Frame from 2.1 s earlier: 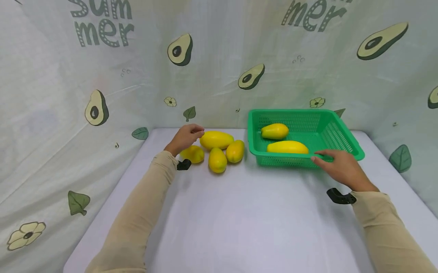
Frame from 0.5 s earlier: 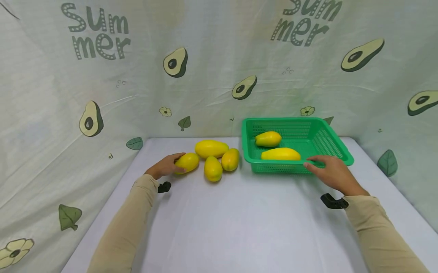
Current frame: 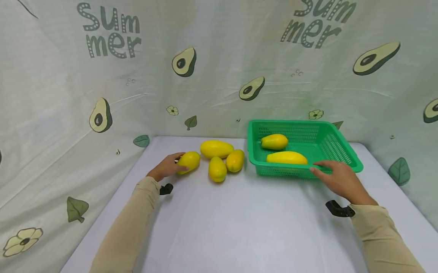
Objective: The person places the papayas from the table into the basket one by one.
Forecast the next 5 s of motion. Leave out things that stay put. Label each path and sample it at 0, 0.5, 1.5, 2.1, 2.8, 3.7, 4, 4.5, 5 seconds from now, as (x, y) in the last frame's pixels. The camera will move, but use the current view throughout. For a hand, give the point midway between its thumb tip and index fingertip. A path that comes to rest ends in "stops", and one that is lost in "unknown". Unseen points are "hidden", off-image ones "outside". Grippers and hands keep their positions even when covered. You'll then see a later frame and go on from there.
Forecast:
small yellow papaya: (188, 162) (188, 157) (197, 146) (208, 141) (222, 135) (244, 131) (256, 132) (273, 132) (288, 132)
left hand: (187, 161) (187, 156) (195, 145) (207, 139) (220, 134) (247, 129) (259, 131) (278, 132) (293, 131)

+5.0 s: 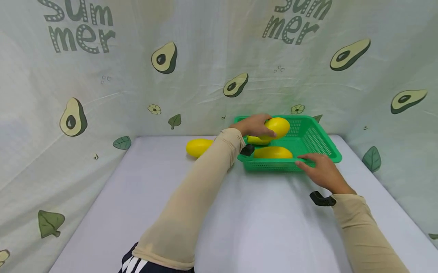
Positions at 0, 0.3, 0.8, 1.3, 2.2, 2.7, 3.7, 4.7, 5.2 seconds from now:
small yellow papaya: (276, 128) (289, 126) (297, 133) (281, 140) stops
left hand: (277, 127) (290, 124) (301, 131) (309, 128) (289, 132) (273, 132) (241, 134) (212, 146) (202, 155)

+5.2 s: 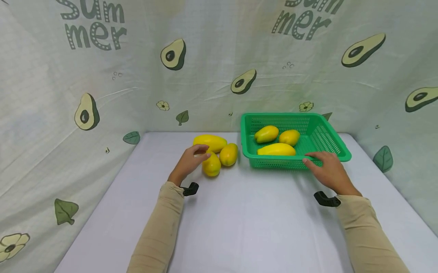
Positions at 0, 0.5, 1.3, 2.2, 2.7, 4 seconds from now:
small yellow papaya: (211, 165) (212, 165) (208, 165) (208, 165) (205, 164) (210, 148)
left hand: (210, 152) (209, 160) (208, 163) (207, 162) (202, 161) (207, 144)

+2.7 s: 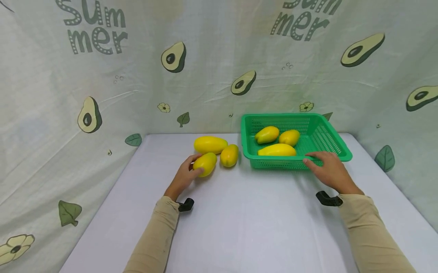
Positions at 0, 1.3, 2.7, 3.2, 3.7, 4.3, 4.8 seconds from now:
small yellow papaya: (205, 165) (210, 149) (241, 126) (251, 125) (256, 127) (262, 129) (265, 129)
left hand: (203, 162) (208, 145) (243, 122) (254, 121) (261, 125) (268, 127) (272, 127)

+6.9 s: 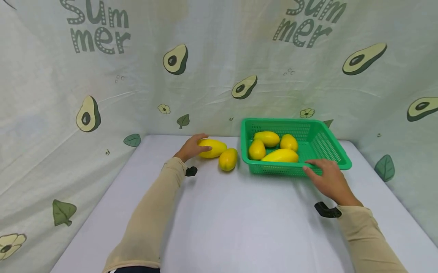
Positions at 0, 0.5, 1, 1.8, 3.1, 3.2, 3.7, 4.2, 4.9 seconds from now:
large long yellow papaya: (211, 149) (212, 148) (211, 148) (208, 147) (208, 142) (208, 141) (211, 138) (222, 134) (242, 130)
left hand: (210, 142) (209, 145) (205, 147) (203, 147) (202, 141) (203, 140) (206, 136) (216, 132) (236, 127)

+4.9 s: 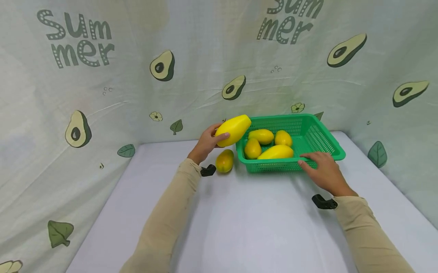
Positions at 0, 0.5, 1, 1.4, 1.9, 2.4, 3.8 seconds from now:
large long yellow papaya: (233, 130) (244, 126) (258, 127) (259, 126) (273, 126) (286, 129) (305, 131)
left hand: (228, 128) (241, 123) (254, 123) (256, 123) (270, 121) (285, 124) (307, 125)

